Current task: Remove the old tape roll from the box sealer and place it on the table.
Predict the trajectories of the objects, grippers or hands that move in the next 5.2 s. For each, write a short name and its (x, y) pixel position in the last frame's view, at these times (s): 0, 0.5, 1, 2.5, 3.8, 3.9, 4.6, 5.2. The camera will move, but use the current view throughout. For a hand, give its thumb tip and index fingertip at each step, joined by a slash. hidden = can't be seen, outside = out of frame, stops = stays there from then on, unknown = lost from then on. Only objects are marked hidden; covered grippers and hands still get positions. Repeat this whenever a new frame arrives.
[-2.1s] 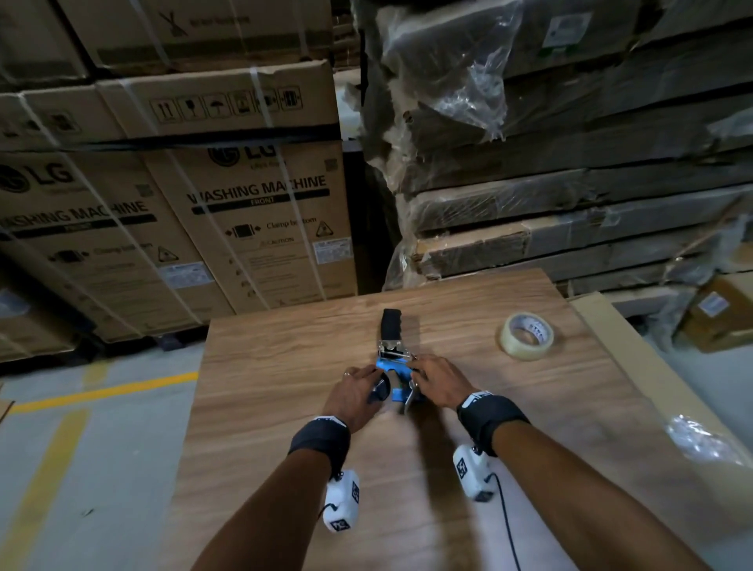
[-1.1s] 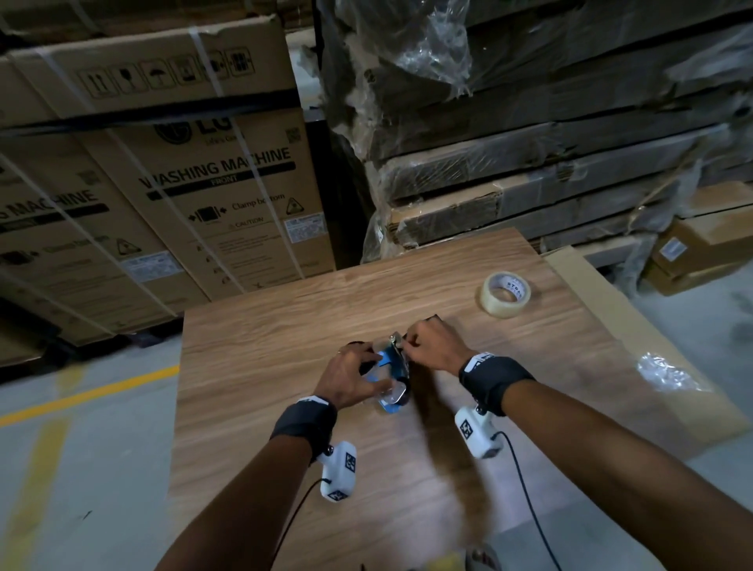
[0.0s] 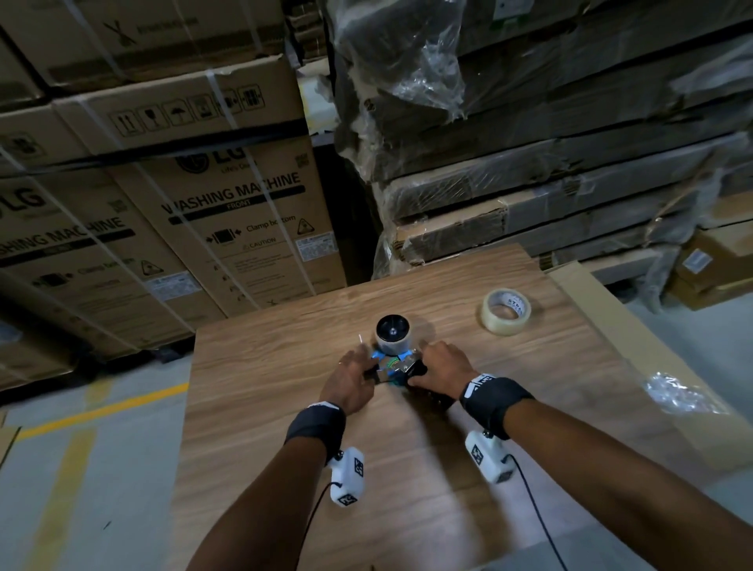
blue tape dispenser with black handle: (397, 364) (407, 404) (410, 430) (416, 429) stops
nearly empty brown tape roll: (393, 333) (414, 365) (413, 388) stops
left hand: (365, 383)/(376, 362) (377, 402)/(386, 395) (382, 415)/(389, 414) (398, 386)/(401, 383) (401, 383)/(402, 386) (400, 385)/(400, 387) (401, 380)/(397, 380) (423, 411)/(406, 372)
right hand: (413, 385)/(420, 353) (421, 411)/(415, 397) (428, 446)/(421, 428) (431, 380)/(422, 375) (428, 382)/(425, 378) (422, 381)/(423, 378) (425, 380)/(426, 381) (417, 410)/(417, 379)

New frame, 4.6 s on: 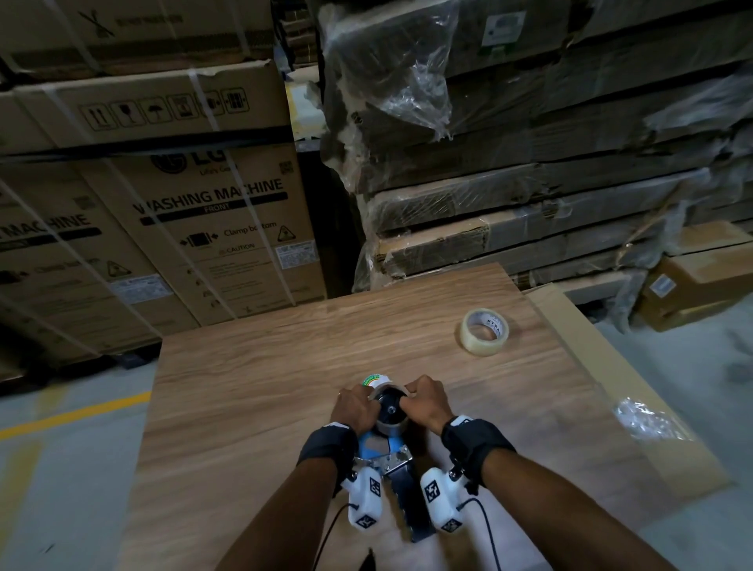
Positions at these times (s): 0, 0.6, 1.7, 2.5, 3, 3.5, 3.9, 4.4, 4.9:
left hand: (377, 401)/(372, 400) (397, 435)/(381, 392) (398, 438)/(376, 401) (392, 434)/(379, 396) (397, 436)/(382, 376) (401, 436)/(385, 378) stops
right hand: (401, 402)/(402, 402) (391, 433)/(393, 400) (392, 434)/(393, 400) (394, 428)/(392, 389) (390, 427)/(392, 390) (390, 430)/(393, 388) (392, 426)/(396, 387) (396, 428)/(397, 389) (397, 429)/(400, 391)

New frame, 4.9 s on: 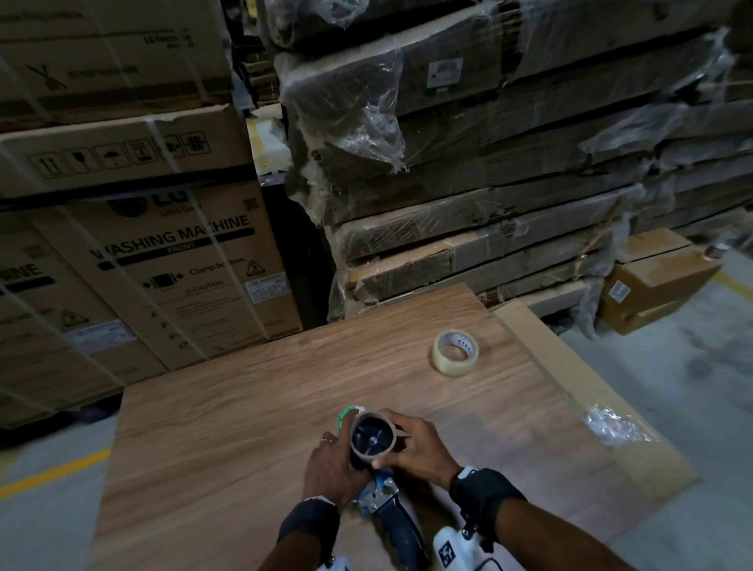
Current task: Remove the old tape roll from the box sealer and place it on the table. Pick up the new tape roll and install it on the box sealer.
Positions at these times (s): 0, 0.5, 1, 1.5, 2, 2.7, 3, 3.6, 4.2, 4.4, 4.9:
blue tape dispenser with black handle: (379, 490) (379, 490) (372, 486) (367, 487) (367, 484) (376, 481) (381, 478) (369, 452) (375, 438) stops
nearly empty brown tape roll: (372, 437) (376, 433) (443, 419) (528, 406) (528, 402) (536, 398) stops
left hand: (382, 473)/(361, 409) (382, 469)/(360, 416) (377, 467)/(361, 431) (357, 449)/(348, 433) (349, 459)/(344, 436) (341, 474)/(332, 467) (346, 482)/(331, 477) (322, 467)/(333, 473) (338, 451)/(340, 456) stops
right hand: (373, 463)/(374, 422) (381, 459)/(380, 417) (448, 439)/(452, 406) (524, 424)/(539, 401) (520, 411)/(545, 388) (399, 520)/(415, 522) (374, 528)/(378, 529) (356, 502)/(356, 505) (359, 488)/(361, 493) stops

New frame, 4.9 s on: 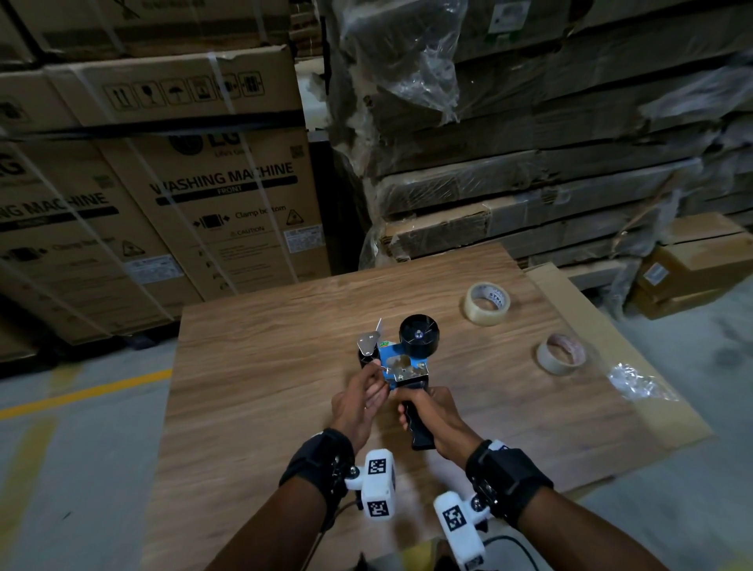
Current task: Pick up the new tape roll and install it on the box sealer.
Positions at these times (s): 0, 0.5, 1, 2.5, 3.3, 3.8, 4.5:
blue tape dispenser with black handle: (406, 367) (408, 365) (415, 361) (421, 389) (423, 397) stops
full clear tape roll: (486, 304) (486, 304) (486, 304) (486, 304) (486, 301) (483, 305) (442, 327)
left hand: (380, 367)/(381, 374) (380, 366)/(381, 373) (391, 368)/(394, 377) (362, 382)/(368, 383) (410, 308)/(417, 307) (422, 316)/(428, 311) (440, 294)/(443, 295)
right hand: (397, 398)/(397, 403) (396, 394)/(396, 398) (402, 384)/(402, 391) (419, 404)/(429, 428) (477, 315)/(482, 307) (476, 315)/(474, 310) (445, 317)/(436, 314)

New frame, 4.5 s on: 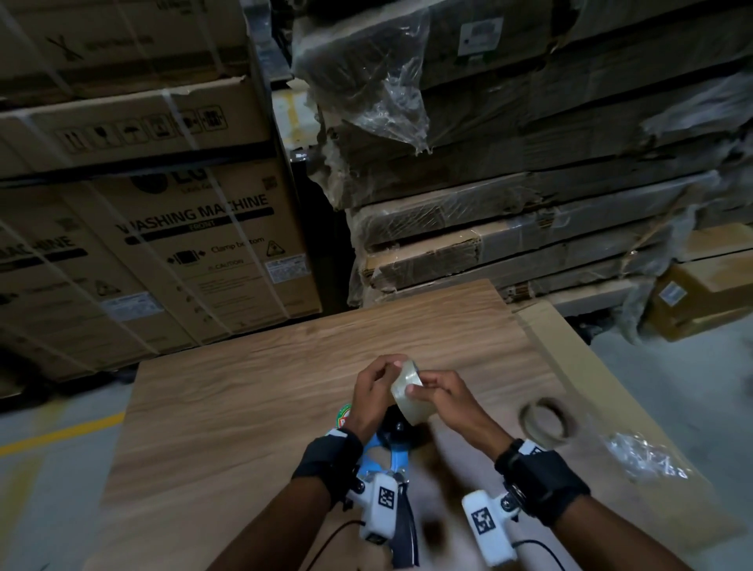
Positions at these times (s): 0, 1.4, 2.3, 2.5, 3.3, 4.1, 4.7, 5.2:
full clear tape roll: (411, 392) (375, 425) (374, 426) (374, 424) (374, 422) (378, 429) stops
left hand: (400, 363)/(406, 361) (381, 418)/(378, 384) (379, 425)/(376, 387) (379, 409)/(379, 391) (377, 411)/(375, 389) (371, 393)/(385, 407) (367, 393)/(382, 406) (392, 465)/(377, 388)
right hand: (407, 390)/(399, 384) (386, 377)/(378, 376) (385, 382)/(379, 377) (385, 383)/(379, 372) (380, 387)/(378, 371) (381, 400)/(382, 374) (378, 409)/(380, 380) (388, 396)/(403, 390)

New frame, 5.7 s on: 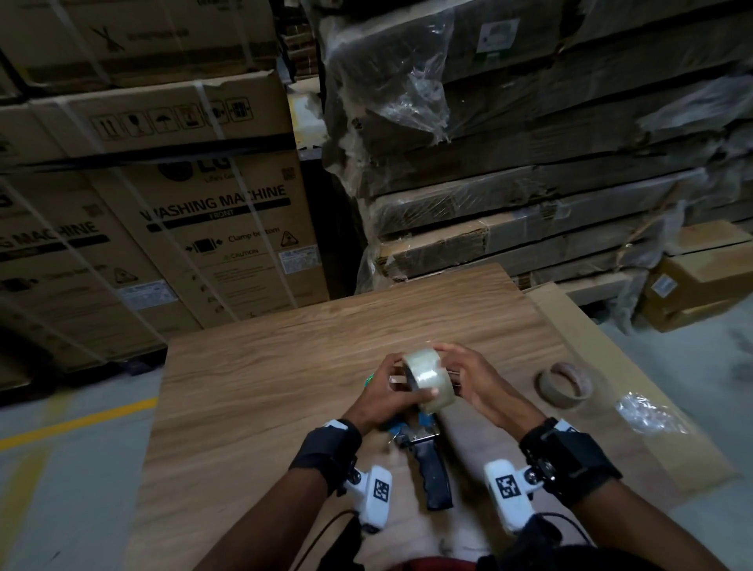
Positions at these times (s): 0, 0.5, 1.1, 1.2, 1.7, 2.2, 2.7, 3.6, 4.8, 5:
full clear tape roll: (427, 379) (430, 396) (430, 388) (430, 389) (422, 388) (424, 386) (429, 363) (428, 380) stops
left hand: (438, 399)/(416, 362) (412, 371)/(416, 370) (406, 366)/(410, 369) (404, 368)/(409, 371) (391, 362)/(399, 368) (394, 364)/(399, 370) (389, 371)/(398, 371) (421, 392)/(413, 362) (432, 401)/(412, 369) (432, 401)/(411, 368)
right hand: (438, 355)/(430, 352) (430, 393)/(416, 362) (426, 391)/(415, 359) (428, 393)/(415, 361) (422, 392)/(407, 359) (428, 395)/(418, 356) (429, 391)/(428, 335) (435, 393)/(440, 351) (437, 407)/(434, 368) (432, 409)/(431, 367)

